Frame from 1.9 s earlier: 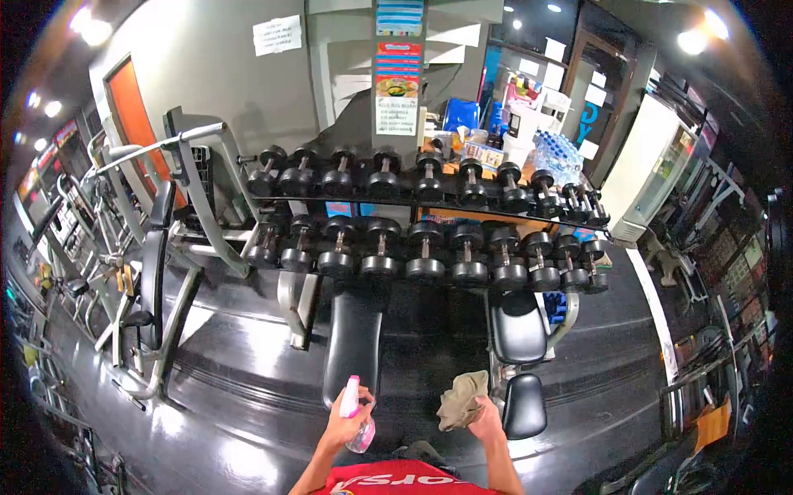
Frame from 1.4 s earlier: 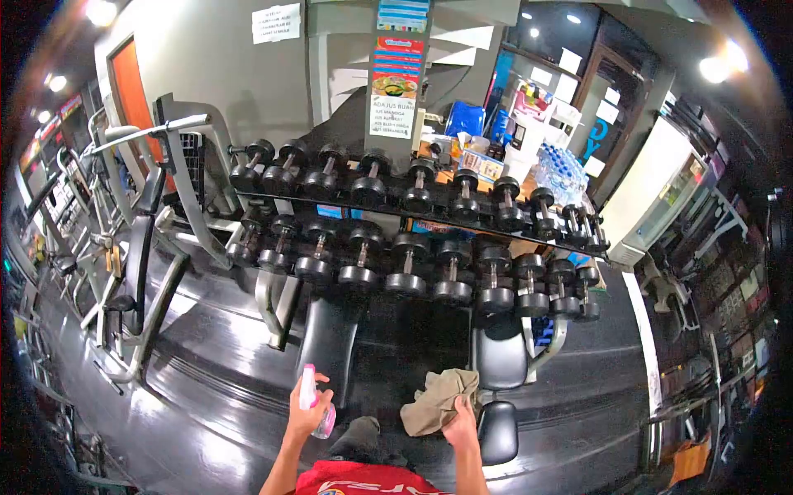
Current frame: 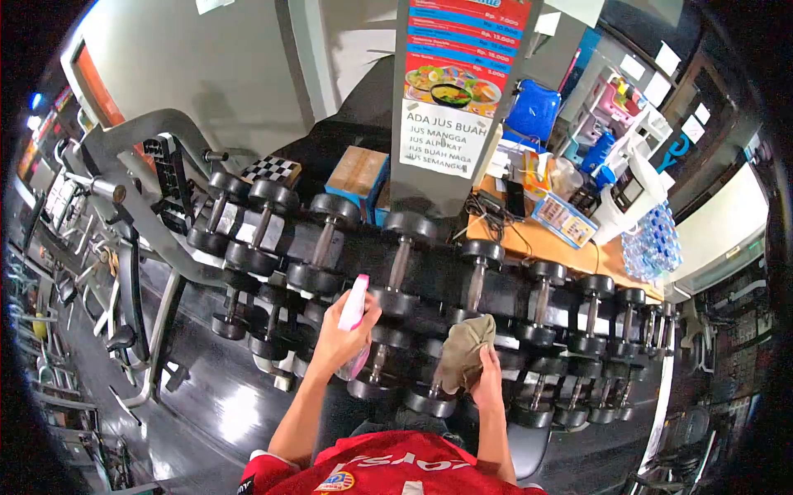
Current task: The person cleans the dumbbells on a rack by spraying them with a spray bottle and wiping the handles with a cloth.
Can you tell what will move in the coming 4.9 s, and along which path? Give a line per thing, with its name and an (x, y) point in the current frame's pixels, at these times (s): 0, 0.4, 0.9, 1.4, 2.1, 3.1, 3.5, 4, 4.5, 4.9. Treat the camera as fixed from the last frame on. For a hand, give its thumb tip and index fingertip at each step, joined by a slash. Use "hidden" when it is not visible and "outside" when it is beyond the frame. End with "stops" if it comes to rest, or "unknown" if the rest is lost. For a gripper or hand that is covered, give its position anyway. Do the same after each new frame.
pink and white spray bottle: (354, 324) (383, 270) (386, 278) (403, 303) (402, 300) (403, 296) (401, 297) (398, 300) (387, 307) (358, 319)
khaki cleaning cloth: (465, 351) (477, 305) (452, 232) (398, 219) (434, 220) (425, 216) (403, 204) (385, 217) (408, 210) (432, 274)
left hand: (378, 310)/(374, 304) (410, 248)/(404, 252) (411, 260)/(404, 262) (414, 303)/(403, 291) (415, 299)/(408, 292) (415, 298)/(410, 290) (416, 300)/(411, 291) (412, 304)/(407, 296) (406, 305)/(403, 298) (376, 319)/(380, 309)
right hand: (484, 345)/(478, 337) (496, 299)/(491, 293) (442, 252)/(445, 242) (375, 239)/(375, 233) (434, 246)/(431, 229) (426, 194)/(423, 192) (414, 205)/(407, 206) (391, 215)/(390, 218) (418, 227)/(414, 218) (438, 275)/(438, 270)

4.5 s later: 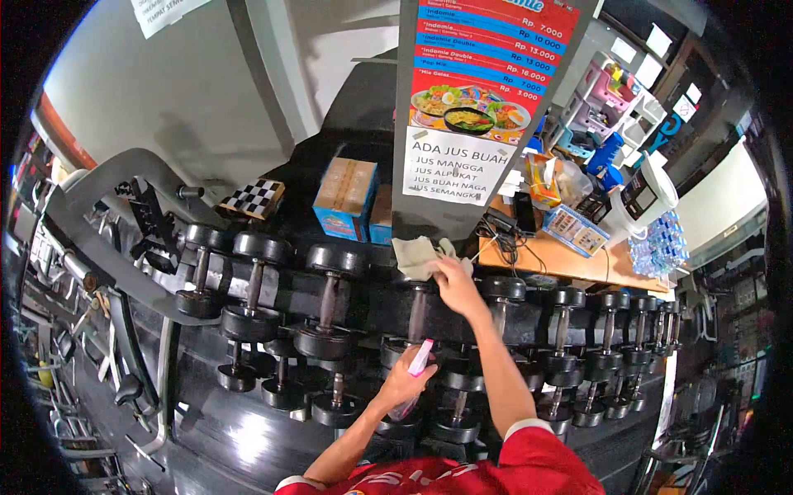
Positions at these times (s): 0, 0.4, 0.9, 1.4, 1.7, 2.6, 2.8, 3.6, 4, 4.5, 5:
pink and white spray bottle: (414, 371) (386, 391) (352, 397) (345, 397) (345, 400) (374, 397) (372, 397) (366, 397) (358, 394) stops
khaki cleaning cloth: (423, 257) (452, 318) (430, 300) (369, 314) (388, 298) (427, 287) (409, 305) (407, 317) (416, 336) (404, 327) (398, 329)
left hand: (434, 369)/(429, 359) (405, 389)/(408, 377) (367, 395)/(370, 387) (358, 391)/(357, 382) (363, 397)/(354, 383) (392, 406)/(389, 392) (389, 403)/(386, 388) (384, 402)/(381, 386) (376, 401)/(372, 384) stops
right hand: (436, 276)/(430, 266) (459, 321)/(457, 313) (453, 297)/(446, 287) (394, 301)/(386, 293) (416, 287)/(407, 278) (422, 318)/(417, 308) (414, 330)/(412, 329) (404, 329)/(398, 315) (420, 323)/(419, 321) (376, 341)/(378, 338) (397, 347)/(392, 335)

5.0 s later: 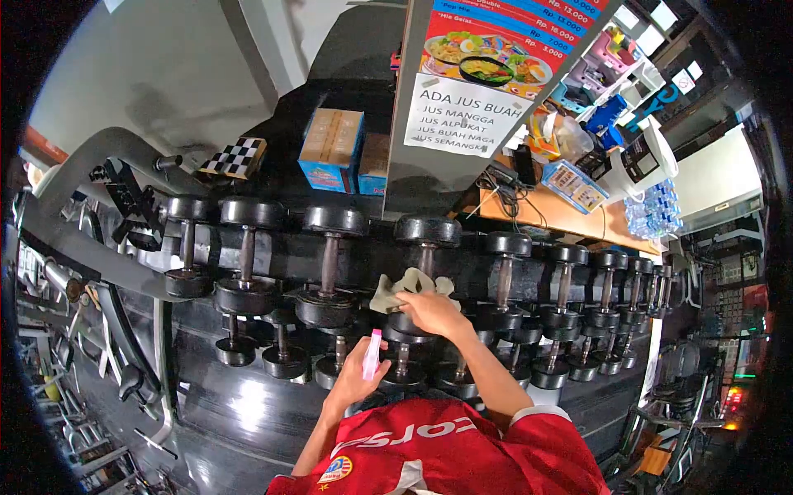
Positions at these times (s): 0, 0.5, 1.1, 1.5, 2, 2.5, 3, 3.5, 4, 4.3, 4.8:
pink and white spray bottle: (370, 359) (369, 358) (368, 370) (388, 372) (402, 380) (393, 378) (377, 386) (380, 394) (373, 389) (377, 389) (364, 387)
khaki cleaning cloth: (408, 290) (472, 282) (438, 288) (379, 274) (395, 298) (451, 313) (404, 318) (401, 305) (424, 309) (452, 322) (425, 311)
left hand: (388, 365)/(383, 348) (385, 364)/(382, 346) (383, 377)/(380, 357) (400, 382)/(398, 361) (415, 387)/(414, 368) (407, 388)/(406, 368) (396, 392)/(390, 375) (400, 399)/(394, 382) (392, 396)/(386, 379) (397, 398)/(391, 381) (382, 396)/(377, 379)
right hand: (407, 309)/(401, 297) (477, 276)/(477, 269) (434, 305)/(434, 300) (390, 290)/(387, 281) (406, 314)/(394, 303) (466, 326)/(466, 317) (415, 340)/(403, 333) (382, 327)/(383, 320) (444, 334)/(436, 322) (450, 325)/(450, 317) (392, 325)/(385, 318)

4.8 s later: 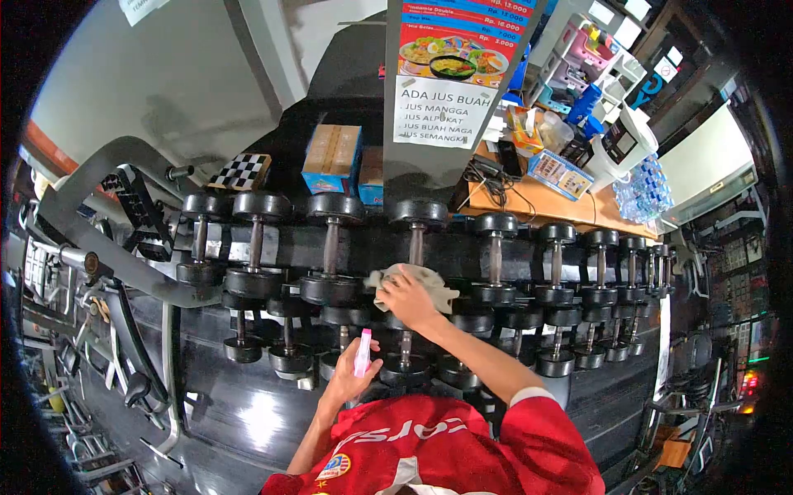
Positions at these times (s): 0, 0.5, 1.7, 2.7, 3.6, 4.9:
khaki cleaning cloth: (419, 286) (404, 294) (400, 343) (408, 327) (404, 311) (424, 282)
left hand: (379, 364)/(374, 348) (380, 366)/(376, 348) (371, 363)/(369, 346) stops
right hand: (388, 300)/(382, 294) (406, 318)/(397, 314) (428, 331)/(416, 323) (426, 310)/(413, 302) (421, 319)/(410, 312) (433, 302)/(434, 291)

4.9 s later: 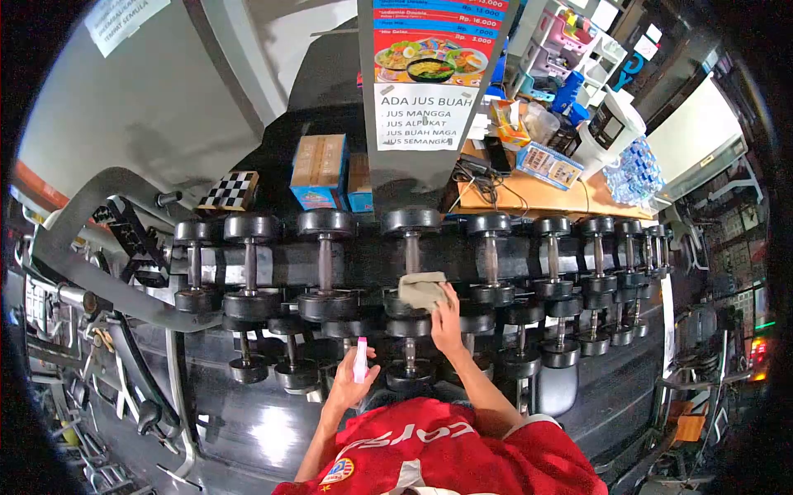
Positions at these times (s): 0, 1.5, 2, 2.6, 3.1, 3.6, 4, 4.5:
khaki cleaning cloth: (421, 290) (409, 294) (430, 267) (375, 262) (388, 288) (410, 245) (403, 271) (405, 259)
right hand: (433, 309)/(432, 298) (425, 318)/(411, 315) (421, 276)/(428, 264) (376, 281)/(374, 269) (396, 297)/(394, 293) (410, 266)/(405, 258) (424, 279)/(419, 275) (409, 272)/(399, 266)

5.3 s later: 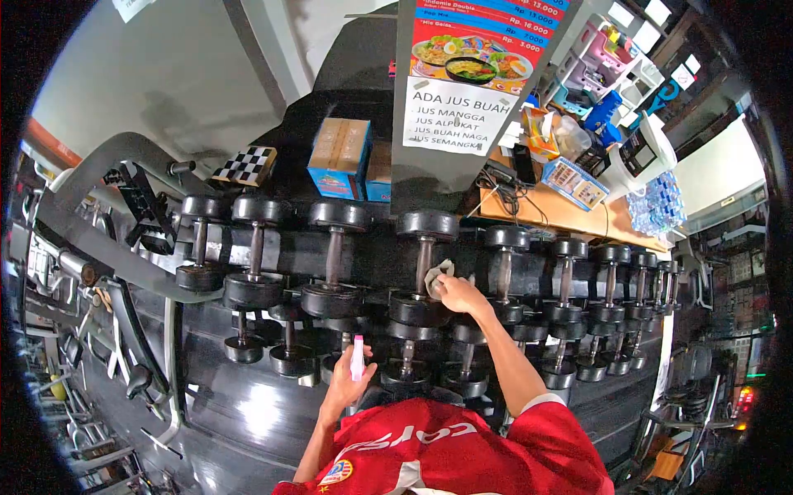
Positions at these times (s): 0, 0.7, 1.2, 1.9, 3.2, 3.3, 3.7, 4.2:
pink and white spray bottle: (357, 363) (358, 366) (358, 374) (374, 398) (426, 470) (428, 468) (421, 423) (418, 376)
khaki cleaning cloth: (439, 277) (412, 280) (463, 323) (484, 373) (489, 441) (491, 439) (483, 407) (480, 361)
left hand: (374, 368)/(367, 351) (375, 369)/(369, 353) (376, 380)/(372, 369) (388, 405)/(385, 383) (438, 474)/(434, 463) (441, 472)/(436, 464) (435, 412)/(429, 408) (430, 367)/(420, 368)
right hand: (440, 286)/(436, 282) (405, 297)/(402, 293) (481, 310)/(474, 300) (506, 364)/(501, 350) (514, 430)/(502, 421) (513, 430)/(502, 419) (502, 396)/(489, 388) (495, 354)/(484, 345)

